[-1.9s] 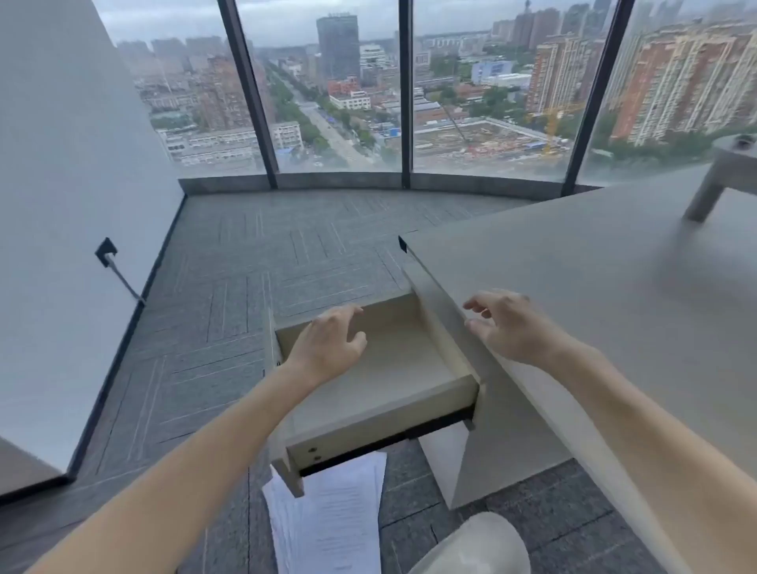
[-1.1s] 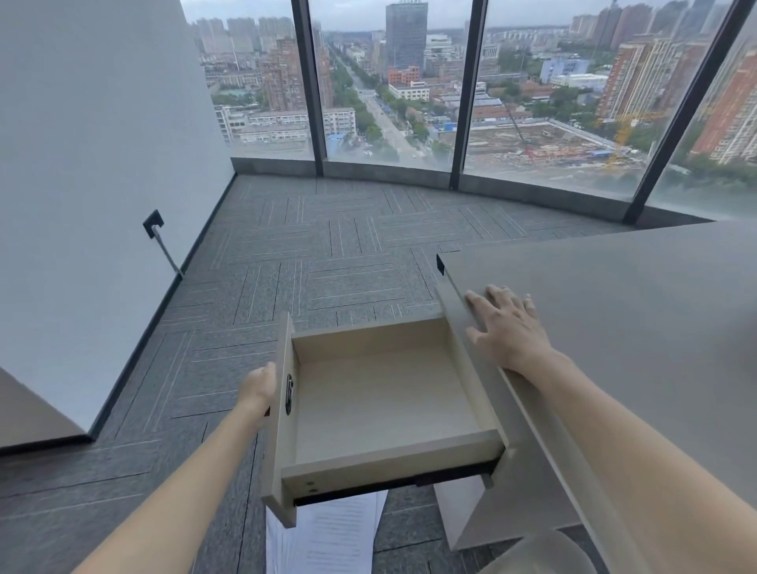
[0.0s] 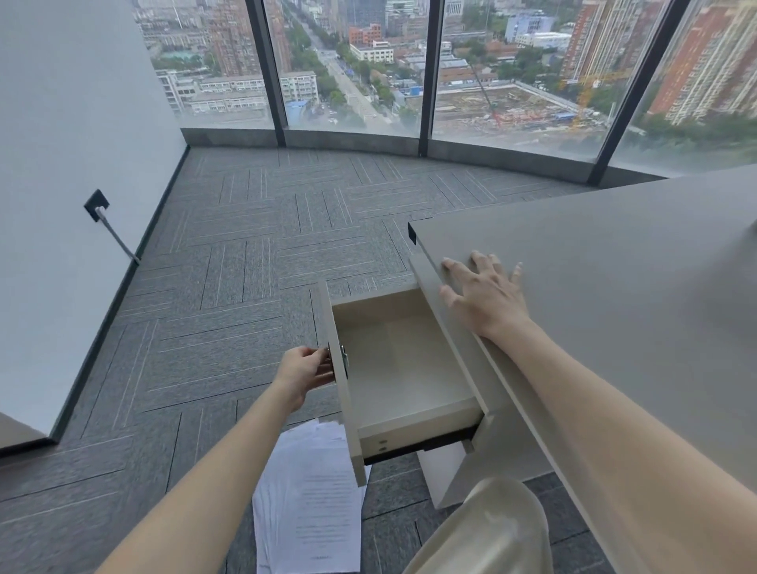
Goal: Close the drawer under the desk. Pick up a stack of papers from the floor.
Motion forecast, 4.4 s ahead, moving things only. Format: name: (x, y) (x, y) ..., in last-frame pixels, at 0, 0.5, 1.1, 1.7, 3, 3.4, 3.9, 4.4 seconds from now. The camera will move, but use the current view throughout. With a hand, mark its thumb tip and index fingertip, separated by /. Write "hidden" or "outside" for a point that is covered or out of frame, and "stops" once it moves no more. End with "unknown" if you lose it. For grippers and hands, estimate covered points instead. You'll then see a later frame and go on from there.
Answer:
beige wooden drawer: (400, 373) (427, 367) (442, 352) stops
left hand: (329, 347)/(333, 355) (387, 335)/(387, 341) (424, 327)/(420, 333) (431, 332)/(431, 332) (414, 331)/(421, 344) (327, 367)/(328, 373) (253, 431)/(247, 437) (262, 453)/(258, 456)
right hand: (443, 286)/(446, 259) (443, 284)/(446, 258) (443, 283)/(446, 258) (445, 283)/(446, 257) (442, 285)/(444, 259) (421, 311)/(424, 300) (303, 434)/(323, 418) (313, 438)/(326, 439)

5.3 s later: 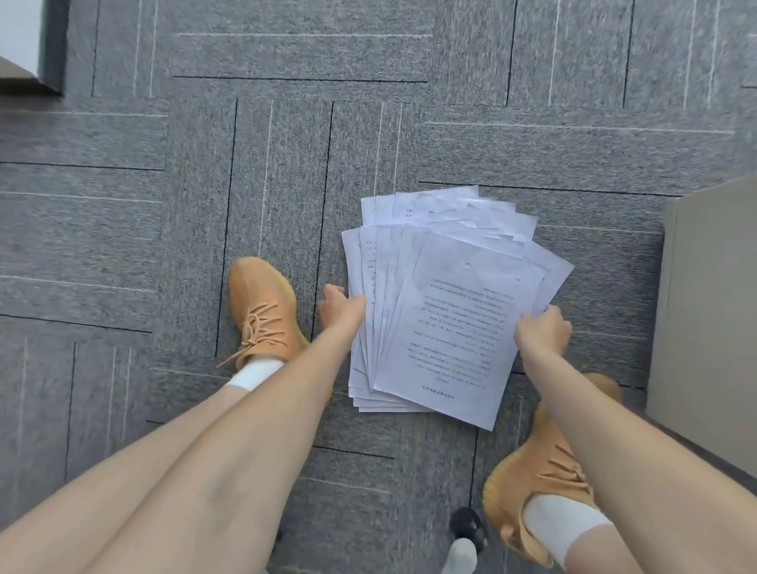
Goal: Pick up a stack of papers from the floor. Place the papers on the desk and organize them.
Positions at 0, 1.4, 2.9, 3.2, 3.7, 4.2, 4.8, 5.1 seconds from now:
stack of printed white papers: (447, 310) (436, 302) (465, 280) (675, 184) hidden hidden hidden hidden
left hand: (360, 300)/(347, 295) (386, 293)/(368, 278) (422, 216)/(421, 184) (609, 58)/outside unknown
right hand: (531, 319)/(540, 317) (482, 294)/(503, 277) (533, 260)/(527, 243) outside unknown

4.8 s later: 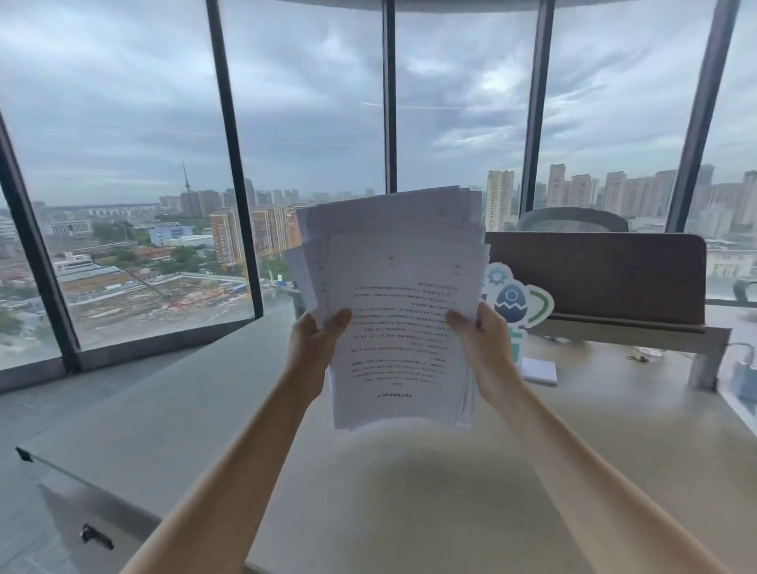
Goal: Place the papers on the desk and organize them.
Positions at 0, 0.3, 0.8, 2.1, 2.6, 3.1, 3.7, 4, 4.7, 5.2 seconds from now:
stack of printed white papers: (396, 310) (395, 322) (403, 312) (391, 338) (397, 313) (390, 332) (349, 360) (305, 378) (252, 376) (254, 360)
left hand: (348, 317)/(347, 310) (355, 330)/(352, 324) (372, 317)/(369, 306) (365, 327)/(364, 322) (369, 327)/(370, 326) (368, 361)/(368, 362) (313, 360)/(322, 370) (261, 383)/(270, 388) (211, 374)/(214, 371) (204, 354)/(218, 350)
right hand: (450, 315)/(447, 307) (441, 326)/(434, 318) (446, 317)/(444, 304) (428, 301)/(435, 292) (429, 325)/(432, 310) (424, 361)/(427, 347) (396, 369)/(384, 365) (354, 383)/(343, 379) (291, 372)/(285, 367) (287, 364)/(284, 359)

